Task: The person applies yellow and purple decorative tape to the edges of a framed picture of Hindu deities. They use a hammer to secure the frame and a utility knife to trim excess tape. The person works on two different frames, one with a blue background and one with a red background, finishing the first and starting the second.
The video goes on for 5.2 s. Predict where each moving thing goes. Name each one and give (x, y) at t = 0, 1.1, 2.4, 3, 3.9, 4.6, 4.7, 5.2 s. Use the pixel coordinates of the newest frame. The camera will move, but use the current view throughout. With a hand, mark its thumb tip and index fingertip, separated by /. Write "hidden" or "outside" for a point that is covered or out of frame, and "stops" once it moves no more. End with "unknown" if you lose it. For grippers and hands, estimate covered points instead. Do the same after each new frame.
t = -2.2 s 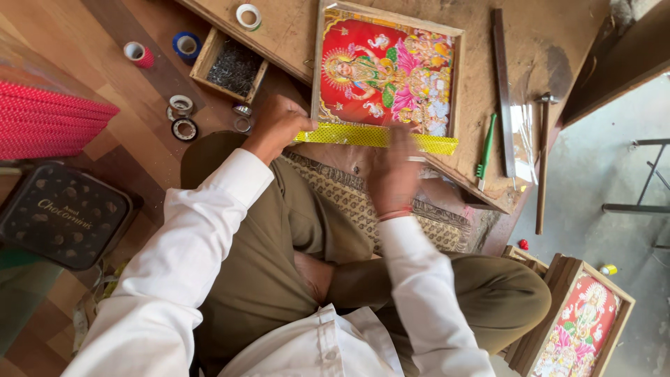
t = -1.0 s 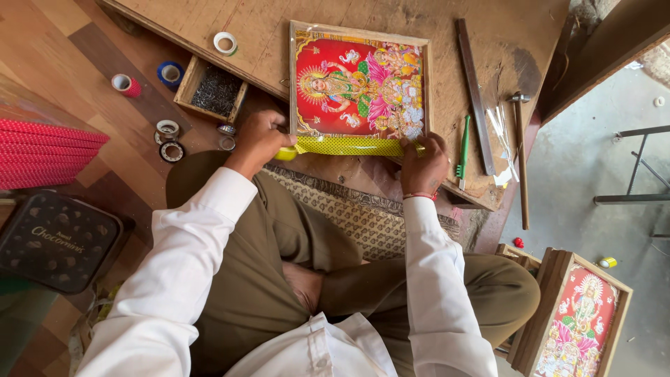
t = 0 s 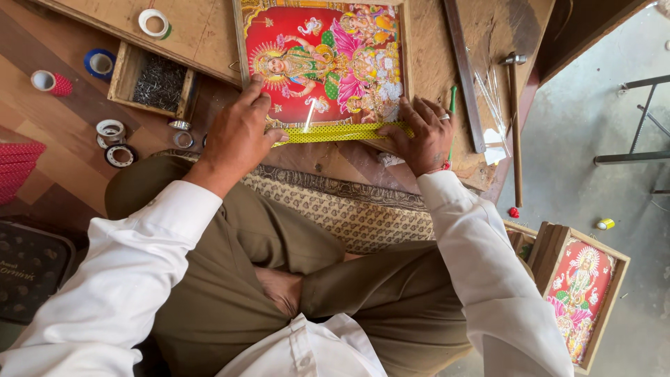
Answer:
wood-framed red deity picture: (325, 65) (331, 68) (320, 151) (332, 169) (306, 167) (336, 174) (356, 178) (333, 168)
yellow dotted tape roll: hidden (253, 142) hidden (450, 192) (447, 197) (454, 195) (450, 192) (432, 180)
left hand: (283, 137)/(266, 97) (271, 97)/(254, 73) (291, 146)/(262, 120) (270, 124)/(267, 125) (267, 117)/(265, 127) (310, 165)/(329, 140) (334, 168)/(353, 149) (431, 189)/(429, 174)
right hand: (382, 129)/(403, 100) (414, 129)/(432, 110) (371, 161)/(360, 141) (360, 153)/(373, 151) (320, 164)/(318, 150) (351, 176)/(365, 148) (412, 181)/(433, 162) (449, 176)/(439, 168)

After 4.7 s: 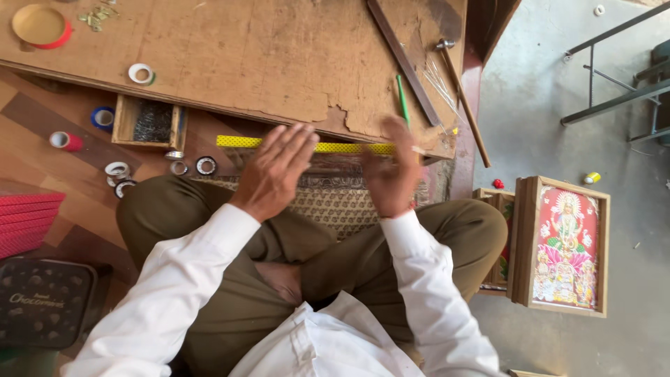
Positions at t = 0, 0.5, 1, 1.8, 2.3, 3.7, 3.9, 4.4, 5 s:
wood-framed red deity picture: (322, 156) (321, 155) (313, 157) (291, 161) (283, 89) (291, 84) stops
yellow dotted tape roll: (405, 153) (397, 154) (408, 155) (407, 157) (377, 172) (337, 166) (307, 170) (226, 155) (240, 203)
left hand: (305, 156)/(316, 136) (395, 159)/(390, 147) (383, 153)/(381, 150) (238, 150)/(236, 133) (264, 142)/(270, 147) (333, 188)/(336, 171) (314, 184)/(306, 174) (233, 157)/(210, 159) (250, 194)/(252, 197)
right hand: (371, 151)/(384, 130) (411, 149)/(403, 145) (401, 148)/(411, 138) (340, 158)/(341, 135) (361, 97)/(358, 93) (345, 136)/(340, 139) (344, 135)/(340, 138) (350, 135)/(345, 135) (309, 199)/(306, 197)

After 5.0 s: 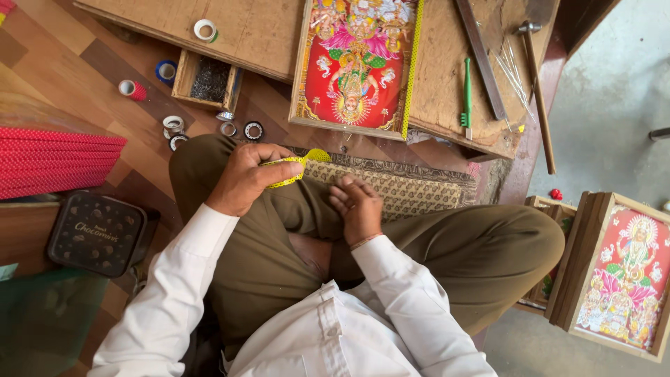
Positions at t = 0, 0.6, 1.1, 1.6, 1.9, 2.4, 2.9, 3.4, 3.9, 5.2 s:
yellow dotted tape roll: (285, 172) (256, 194) (244, 193) (270, 134) (275, 135) (275, 133) (275, 134) (276, 133) (284, 138) (287, 139)
left hand: (296, 165)/(297, 168) (260, 183)/(270, 185) (248, 180)/(260, 178) (288, 144)/(273, 137) (294, 142)/(264, 138) (292, 131)/(284, 126) (293, 131)/(285, 127) (294, 130)/(287, 127) (300, 145)/(290, 131) (300, 128)/(295, 129)
right hand: (351, 180)/(348, 177) (333, 160)/(324, 156) (364, 156)/(361, 156) (399, 153)/(402, 157) (408, 152)/(410, 155) (408, 150)/(409, 155) (408, 149)/(408, 158) (411, 145)/(412, 154) (416, 138)/(418, 138) (420, 142)/(413, 140)

